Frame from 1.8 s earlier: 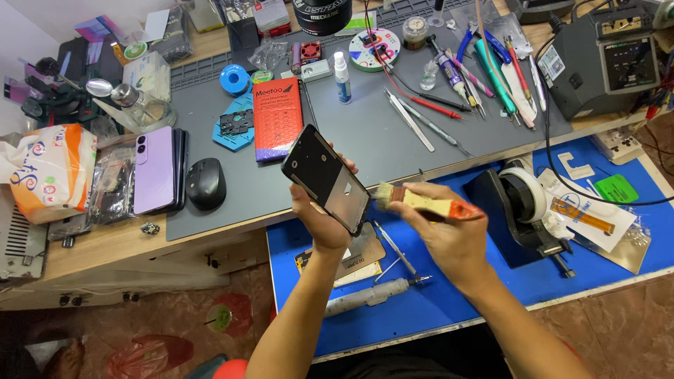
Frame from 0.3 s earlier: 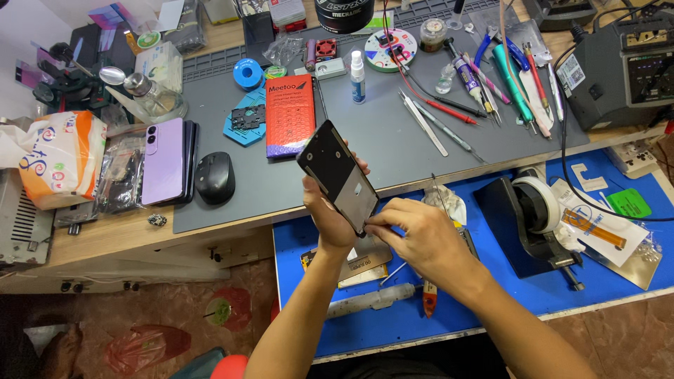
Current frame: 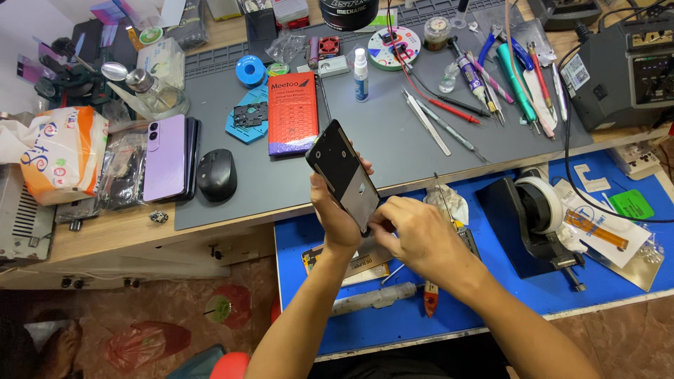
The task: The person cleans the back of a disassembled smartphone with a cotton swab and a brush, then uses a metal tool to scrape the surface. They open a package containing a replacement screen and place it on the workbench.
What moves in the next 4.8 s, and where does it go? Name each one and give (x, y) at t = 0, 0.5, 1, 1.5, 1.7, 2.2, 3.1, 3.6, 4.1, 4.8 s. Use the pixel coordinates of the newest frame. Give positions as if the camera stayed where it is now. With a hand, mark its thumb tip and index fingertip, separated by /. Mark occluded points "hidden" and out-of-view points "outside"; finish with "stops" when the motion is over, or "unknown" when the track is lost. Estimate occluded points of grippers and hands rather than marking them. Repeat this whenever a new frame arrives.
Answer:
left hand: (309, 175)/(356, 149) (297, 160)/(348, 137) (304, 154)/(359, 138) (315, 151)/(374, 143) (311, 149)/(368, 139) (318, 153)/(369, 139) (310, 151)/(361, 136) (307, 150)/(364, 139) (307, 149)/(365, 137) (318, 148)/(376, 143)
right hand: (375, 227)/(379, 228) (409, 210)/(422, 223) (378, 231)/(364, 233) (370, 231)/(379, 225) (393, 219)/(390, 219) (379, 225)/(373, 226) (367, 228)/(366, 224) (403, 217)/(403, 230) (400, 223)/(380, 217) (391, 224)/(386, 227)

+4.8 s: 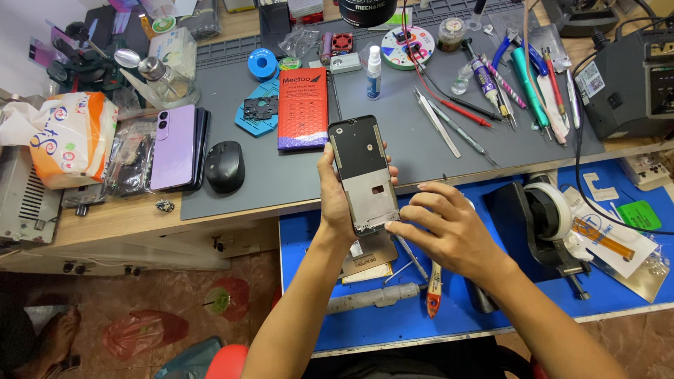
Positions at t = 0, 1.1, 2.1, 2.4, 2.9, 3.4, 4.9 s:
disassembled smartphone frame: (363, 175) (365, 178) (344, 170) (341, 169) (365, 171) (395, 155) (403, 156)
red Meetoo screen package: (302, 108) (302, 108) (302, 108) (302, 108) (302, 108) (302, 108) (397, 201)
long black handled tool: (482, 295) (482, 295) (455, 264) (495, 269) (507, 275) (519, 280) (519, 280)
left hand: (328, 144)/(386, 142) (331, 172)/(379, 143) (300, 153)/(353, 134) (301, 152)/(352, 133) (332, 152)/(378, 137) (363, 150)/(358, 132) (404, 250)/(365, 176)
right hand: (399, 223)/(393, 225) (402, 215)/(398, 230) (428, 251)/(460, 213) (470, 262)/(484, 223) (448, 236)/(447, 211) (423, 212)/(422, 186) (421, 210)/(420, 181)

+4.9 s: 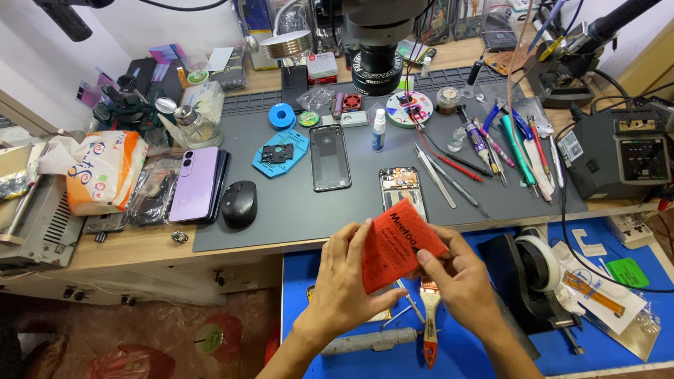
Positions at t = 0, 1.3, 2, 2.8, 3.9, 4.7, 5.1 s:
red Meetoo screen package: (398, 245) (368, 290) (397, 290) (454, 282) stops
replacement screen with gold back: hidden (425, 236) (460, 226) (491, 222) (378, 252) (361, 246) (343, 240)
translucent red protective film: hidden hidden hidden (469, 255) (381, 286) (367, 278) (362, 303)
left hand: (403, 293)/(369, 220) (371, 301)/(385, 256) (365, 288)/(410, 293) (421, 271)/(413, 237) (369, 259)/(392, 241) (350, 249)/(370, 232) (330, 239)/(352, 225)
right hand: (420, 255)/(420, 228) (461, 262)/(433, 244) (473, 228)/(458, 218) (499, 231)/(502, 204) (401, 277)/(401, 258) (381, 293)/(387, 289) (384, 322)/(389, 319)

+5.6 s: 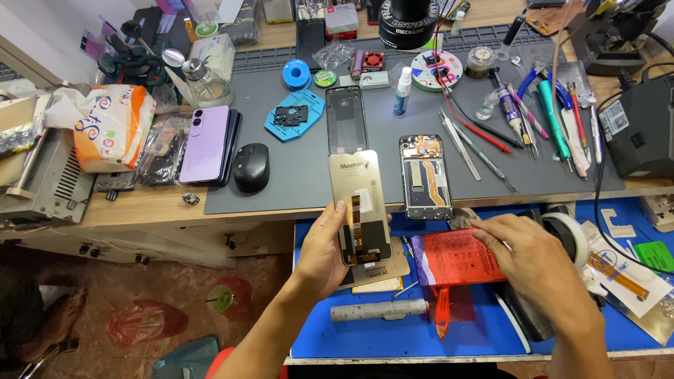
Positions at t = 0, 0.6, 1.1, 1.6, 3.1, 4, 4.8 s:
disassembled smartphone frame: (424, 177) (424, 177) (409, 176) (409, 176) (365, 197) (351, 204) (346, 207)
replacement screen with gold back: (359, 207) (532, 167) (544, 166) (541, 170) (450, 186) (406, 207) (357, 208)
left hand: (342, 203)/(366, 189) (408, 165)/(383, 145) (377, 171)/(390, 165) (419, 199)/(406, 200) (361, 207)/(361, 162) (346, 216)/(350, 170) (351, 228)/(341, 170)
right hand: (479, 238)/(475, 229) (548, 190)/(541, 173) (567, 186)/(552, 172) (566, 188)/(550, 176) (462, 209)/(457, 173) (405, 250)/(419, 195) (359, 249)/(361, 201)

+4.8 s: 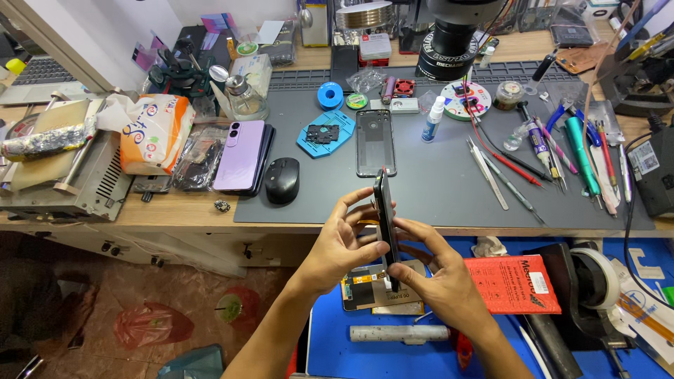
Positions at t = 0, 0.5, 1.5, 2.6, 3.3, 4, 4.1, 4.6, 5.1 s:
replacement screen with gold back: (391, 227) (387, 228) (387, 223) (377, 224) stops
left hand: (387, 246)/(376, 189) (387, 244)/(383, 197) (338, 203)/(376, 191) (377, 251)/(387, 205) (393, 254)/(383, 193) (391, 256)/(385, 195) (393, 258)/(387, 196) (391, 255)/(384, 194) (363, 222)/(381, 200)
right hand: (392, 268)/(394, 221) (396, 264)/(389, 221) (416, 236)/(400, 218) (406, 218)/(401, 218) (378, 223)/(393, 207) (407, 209)/(407, 179) (406, 208)/(404, 181) (376, 225)/(387, 204) (379, 221)/(377, 210)

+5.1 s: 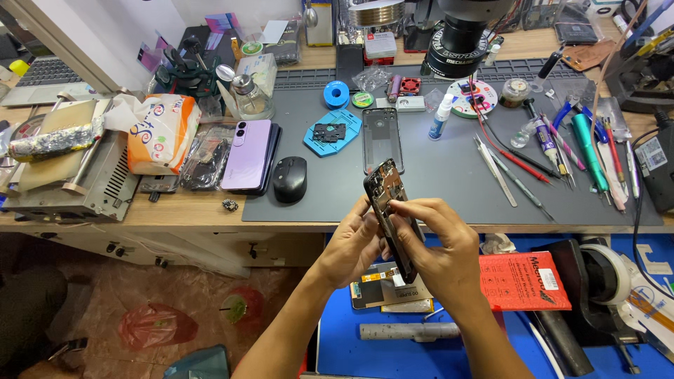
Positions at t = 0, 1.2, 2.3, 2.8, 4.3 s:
right hand: (392, 219)/(390, 209) (394, 216)/(383, 206) (394, 217)/(384, 211) (393, 217)/(383, 209) (393, 202)/(404, 147)

